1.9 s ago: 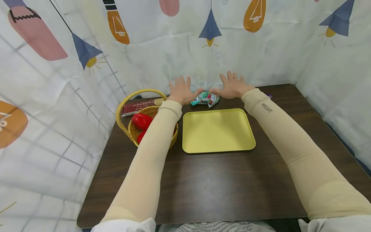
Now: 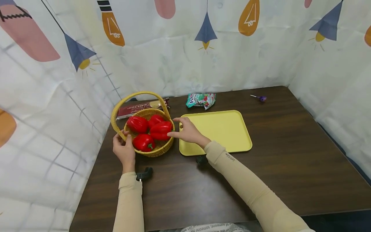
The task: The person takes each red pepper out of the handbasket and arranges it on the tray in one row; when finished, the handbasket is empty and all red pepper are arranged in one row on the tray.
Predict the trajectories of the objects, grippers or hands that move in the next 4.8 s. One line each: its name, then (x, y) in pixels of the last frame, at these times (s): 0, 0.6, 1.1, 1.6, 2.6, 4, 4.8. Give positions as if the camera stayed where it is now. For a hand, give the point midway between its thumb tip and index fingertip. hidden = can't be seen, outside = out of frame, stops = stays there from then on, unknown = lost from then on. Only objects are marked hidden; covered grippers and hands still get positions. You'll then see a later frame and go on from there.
red bell pepper: (161, 130) (161, 130) (170, 123) (188, 118) (192, 122) (184, 123) (185, 123)
right hand: (165, 127) (159, 130) (169, 123) (186, 115) (188, 121) (182, 122) (162, 131)

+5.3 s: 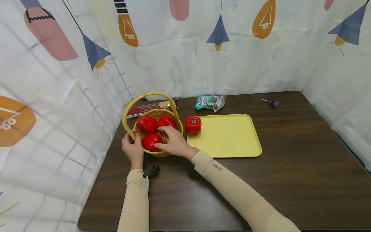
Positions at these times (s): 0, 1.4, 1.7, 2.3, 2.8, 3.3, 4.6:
red bell pepper: (151, 142) (152, 141) (152, 142) (155, 139) (166, 135) (174, 134) (219, 110)
right hand: (150, 137) (146, 140) (144, 143) (149, 139) (160, 134) (169, 130) (216, 108)

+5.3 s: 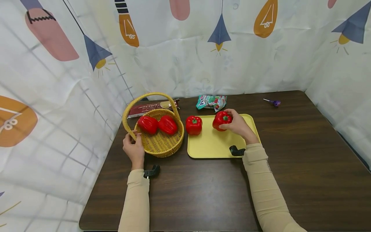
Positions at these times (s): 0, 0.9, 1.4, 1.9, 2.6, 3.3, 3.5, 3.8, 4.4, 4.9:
red bell pepper: (223, 121) (214, 124) (211, 124) stops
right hand: (218, 118) (209, 121) (207, 121) (208, 122) (191, 116) (156, 130) (156, 127) stops

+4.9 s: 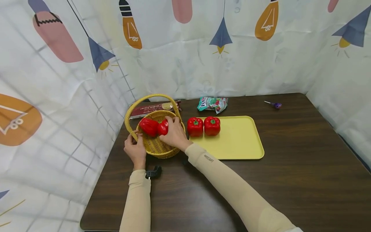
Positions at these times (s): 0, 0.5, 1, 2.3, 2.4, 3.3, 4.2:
red bell pepper: (163, 128) (169, 129) (183, 128) (233, 114) (234, 115) (232, 123) (229, 125)
right hand: (156, 127) (163, 126) (179, 126) (231, 114) (232, 115) (230, 123) (227, 124)

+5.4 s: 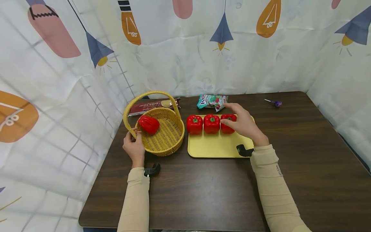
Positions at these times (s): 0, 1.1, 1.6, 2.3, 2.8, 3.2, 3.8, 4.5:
right hand: (217, 113) (156, 137) (150, 133) (147, 125) (145, 127) (145, 131) (144, 130) (146, 128)

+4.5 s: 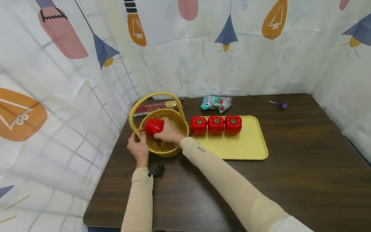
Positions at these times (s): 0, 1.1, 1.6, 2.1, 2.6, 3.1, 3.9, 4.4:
red bell pepper: (154, 126) (176, 130) (199, 128) (221, 119) (245, 108) (262, 108) (257, 122) (254, 124)
right hand: (151, 128) (172, 128) (195, 125) (218, 117) (243, 106) (261, 105) (253, 118) (249, 121)

